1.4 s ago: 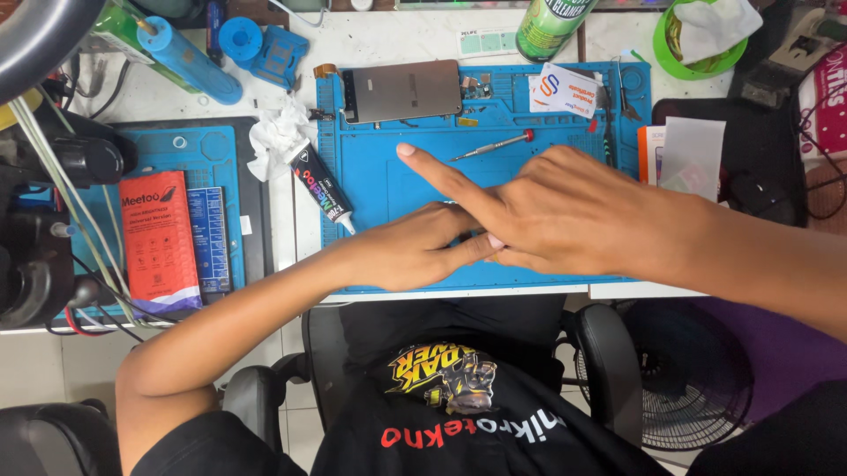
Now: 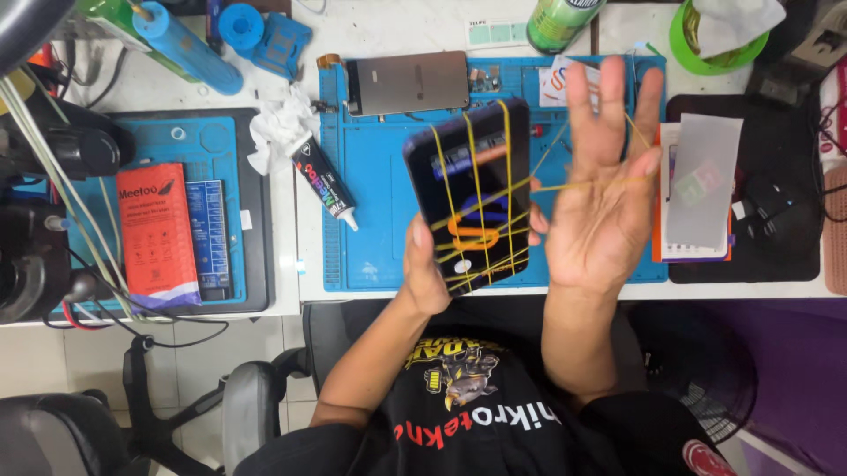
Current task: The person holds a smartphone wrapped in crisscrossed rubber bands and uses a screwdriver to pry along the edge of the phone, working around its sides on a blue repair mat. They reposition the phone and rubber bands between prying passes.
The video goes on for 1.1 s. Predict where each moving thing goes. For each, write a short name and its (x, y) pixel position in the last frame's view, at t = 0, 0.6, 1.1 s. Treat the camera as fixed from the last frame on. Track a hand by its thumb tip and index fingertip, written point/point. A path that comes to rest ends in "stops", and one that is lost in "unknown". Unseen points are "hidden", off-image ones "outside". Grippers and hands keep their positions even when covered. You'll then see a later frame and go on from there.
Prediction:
smartphone wrapped in rubber bands: (471, 198) (524, 215) (489, 236)
left hand: (421, 222)/(507, 170) (490, 235)/(502, 221) (507, 219)/(515, 229)
right hand: (649, 163)/(654, 80) (522, 199)/(524, 192) (536, 199)/(521, 206)

